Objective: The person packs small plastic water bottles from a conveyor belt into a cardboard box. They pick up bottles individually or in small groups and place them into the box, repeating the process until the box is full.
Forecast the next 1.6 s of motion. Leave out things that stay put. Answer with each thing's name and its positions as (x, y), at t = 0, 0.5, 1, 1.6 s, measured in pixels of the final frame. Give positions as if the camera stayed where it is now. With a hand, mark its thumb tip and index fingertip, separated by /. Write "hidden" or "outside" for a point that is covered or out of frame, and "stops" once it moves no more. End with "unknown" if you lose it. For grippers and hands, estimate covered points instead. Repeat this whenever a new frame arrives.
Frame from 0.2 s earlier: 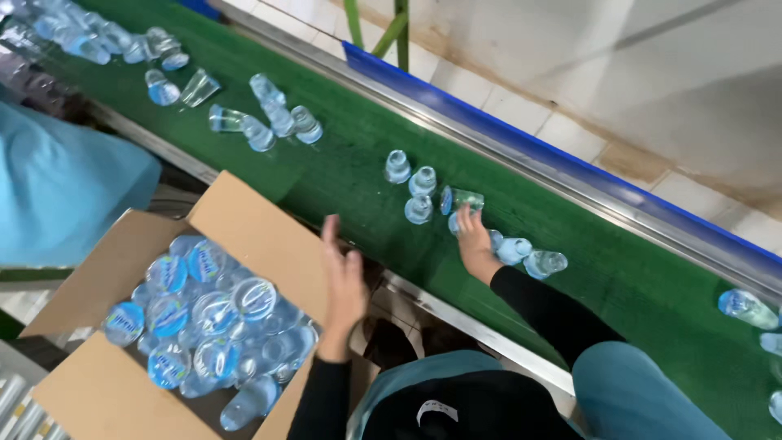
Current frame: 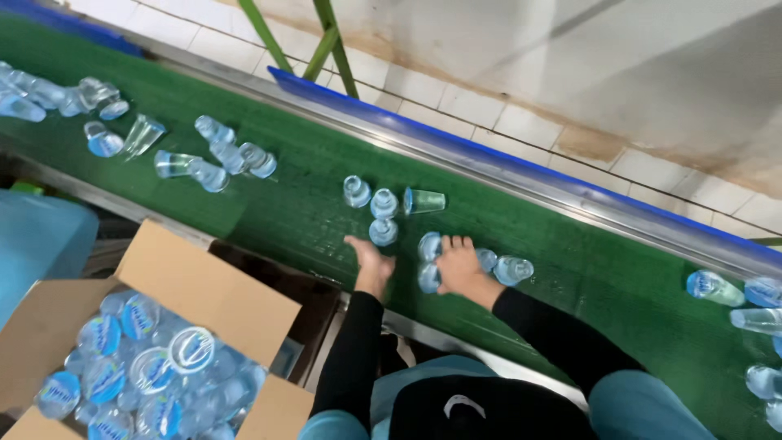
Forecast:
pair of clear water cups with blue lids: (384, 218) (429, 218) (328, 314) outside
pair of clear water cups with blue lids: (431, 262) (472, 313) (411, 265) (260, 339)
left hand: (349, 235)/(369, 248) (456, 231)/(445, 220) (355, 351)/(330, 315) outside
right hand: (437, 283)/(441, 273) (474, 356)/(478, 324) (417, 298)/(413, 264) (312, 367)/(276, 351)

